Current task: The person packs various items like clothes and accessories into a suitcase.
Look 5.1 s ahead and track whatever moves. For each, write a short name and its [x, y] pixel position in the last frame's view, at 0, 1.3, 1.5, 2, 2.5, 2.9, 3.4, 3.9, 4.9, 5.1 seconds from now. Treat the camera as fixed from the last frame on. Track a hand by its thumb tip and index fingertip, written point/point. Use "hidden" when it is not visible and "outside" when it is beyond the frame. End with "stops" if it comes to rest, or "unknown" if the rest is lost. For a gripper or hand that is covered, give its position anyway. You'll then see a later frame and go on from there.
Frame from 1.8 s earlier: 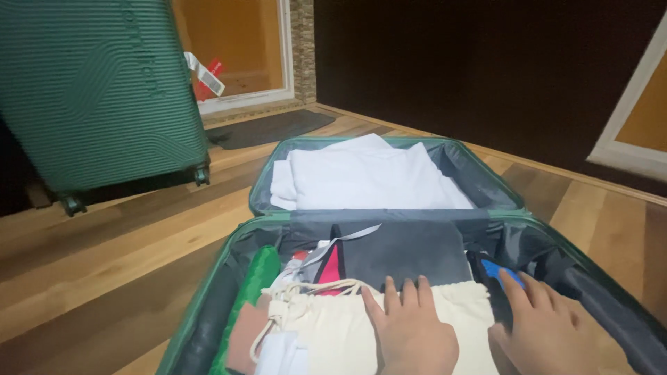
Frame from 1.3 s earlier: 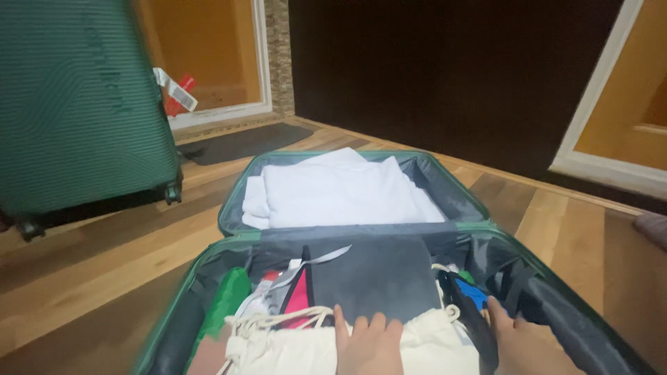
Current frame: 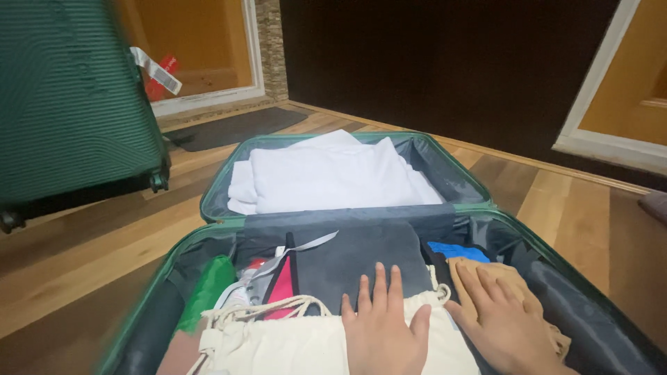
folded tan cloth: [505, 297] [504, 317] [494, 305] [510, 306] stops
left hand: [425, 311]/[389, 271] [430, 345]/[397, 302] [430, 342]/[408, 298] [442, 368]/[401, 301] outside outside outside outside outside outside
right hand: [450, 307]/[467, 268] [512, 370]/[495, 340] [509, 361]/[483, 323] [494, 367]/[487, 300] outside outside outside outside outside outside

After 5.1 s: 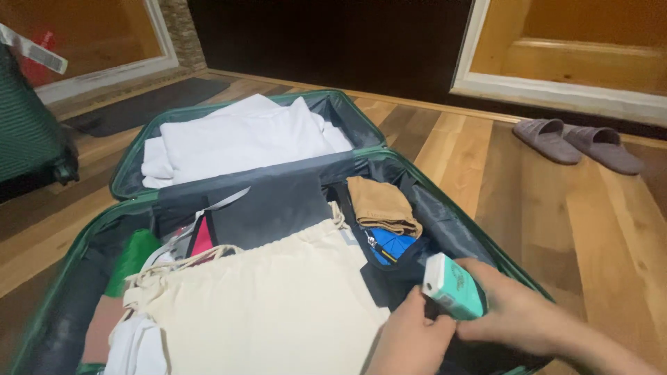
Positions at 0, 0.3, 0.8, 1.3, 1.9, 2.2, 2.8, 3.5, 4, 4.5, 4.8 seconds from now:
teal tissue pack: [454, 286] [446, 266] [462, 314] [435, 326] [433, 313] hidden hidden hidden hidden hidden hidden
small green and white box: hidden [435, 294] [406, 262] [411, 271] [422, 274] [441, 303] [448, 319] hidden hidden hidden hidden
pair of white gloves: [135, 348] [135, 348] [135, 348] [135, 348] [135, 348] [135, 348] [135, 348] [135, 348] [135, 348] [135, 348] [105, 333]
left hand: [451, 316]/[438, 298] [447, 296]/[431, 261] [395, 277]/[379, 245] [398, 282]/[387, 257] [408, 280]/[398, 258] [430, 297]/[424, 283] [455, 341]/[430, 298] [416, 306]/[417, 294] [266, 303]/[265, 265] [210, 323]/[192, 299] [200, 326]/[183, 301]
right hand: [462, 336]/[443, 273] [454, 303]/[451, 257] [498, 322]/[463, 290] [462, 312]/[441, 294] [471, 303]/[442, 241] [461, 335]/[428, 276] [467, 354]/[463, 303] [457, 311]/[440, 267] [340, 272]/[318, 198] [231, 333]/[200, 265] [195, 329]/[197, 273]

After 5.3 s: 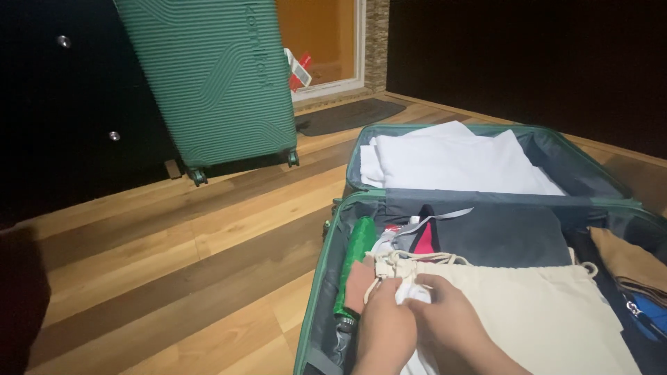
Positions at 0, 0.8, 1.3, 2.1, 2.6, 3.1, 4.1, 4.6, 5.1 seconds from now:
pair of white gloves: [414, 307] [427, 274] [437, 267] [428, 275] [383, 289] [337, 272] [342, 275] [372, 292] [349, 287]
left hand: [401, 303]/[397, 282] [426, 253]/[428, 248] [419, 250]/[418, 249] [411, 267]/[420, 233] [366, 274]/[374, 240] [375, 277]/[370, 242] [381, 295]/[364, 261] [397, 312]/[374, 286] [423, 309]/[391, 261]
right hand: [408, 301]/[420, 277] [437, 243]/[430, 251] [449, 244]/[440, 247] [440, 263]/[433, 254] [401, 286]/[390, 269] [369, 288]/[370, 268] [375, 304]/[368, 270] [406, 305]/[413, 267] [446, 310]/[446, 265]

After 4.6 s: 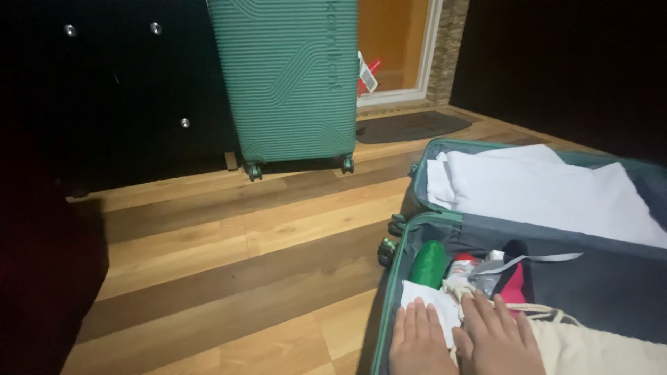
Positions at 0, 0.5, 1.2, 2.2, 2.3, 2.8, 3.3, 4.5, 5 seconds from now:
cream drawstring bag: [584, 354] [584, 354] [584, 354] [584, 354] [584, 354] [539, 354] [560, 307] [574, 333] [568, 340]
pair of white gloves: [429, 309] [415, 303] stops
left hand: [448, 335]/[426, 304] [482, 337]/[449, 281] [541, 324]/[511, 247] outside/[495, 324] outside/[477, 313] [470, 338]/[420, 308] [464, 267]/[437, 246] [521, 321]/[502, 283] [520, 347]/[491, 300]
right hand: [460, 329]/[471, 290] [505, 342]/[508, 295] [564, 342]/[580, 283] outside/[566, 327] outside/[578, 335] [577, 360]/[643, 327] [623, 284]/[645, 241] [529, 321]/[547, 282] [533, 340]/[542, 301]

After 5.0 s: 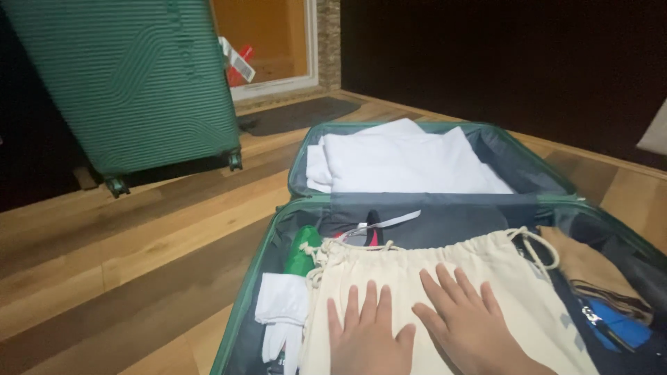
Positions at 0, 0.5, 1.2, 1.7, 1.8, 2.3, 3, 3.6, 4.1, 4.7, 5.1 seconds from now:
left hand: [410, 322]/[382, 279] [415, 343]/[391, 299] [400, 303]/[371, 242] [369, 326]/[357, 296] [380, 337]/[365, 300] [404, 352]/[386, 300] [408, 313]/[388, 275] [413, 310]/[384, 272] [510, 294]/[483, 241] [520, 303]/[504, 258] [519, 307]/[504, 261]
right hand: [421, 311]/[428, 268] [444, 339]/[472, 296] [431, 296]/[462, 235] [415, 343]/[426, 291] [407, 352]/[426, 292] [411, 344]/[426, 293] [419, 312]/[433, 273] [437, 310]/[447, 265] [519, 315]/[523, 249] [516, 298]/[525, 253] [523, 302]/[527, 257]

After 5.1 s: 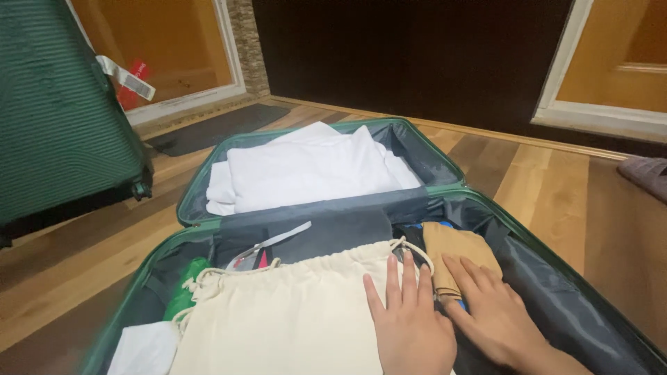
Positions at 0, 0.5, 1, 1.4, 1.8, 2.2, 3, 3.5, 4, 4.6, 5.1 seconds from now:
left hand: [439, 314]/[421, 266] [395, 289]/[382, 243] [335, 302]/[307, 271] [339, 312]/[311, 272] [320, 338]/[300, 286] outside/[345, 298] outside outside outside outside outside
right hand: [448, 303]/[449, 254] [412, 276]/[416, 236] [346, 310]/[361, 261] [353, 298]/[365, 251] [364, 313]/[379, 251] [521, 337]/[524, 260] outside/[561, 367] outside/[538, 362] outside/[546, 344] outside/[544, 350] outside/[569, 365]

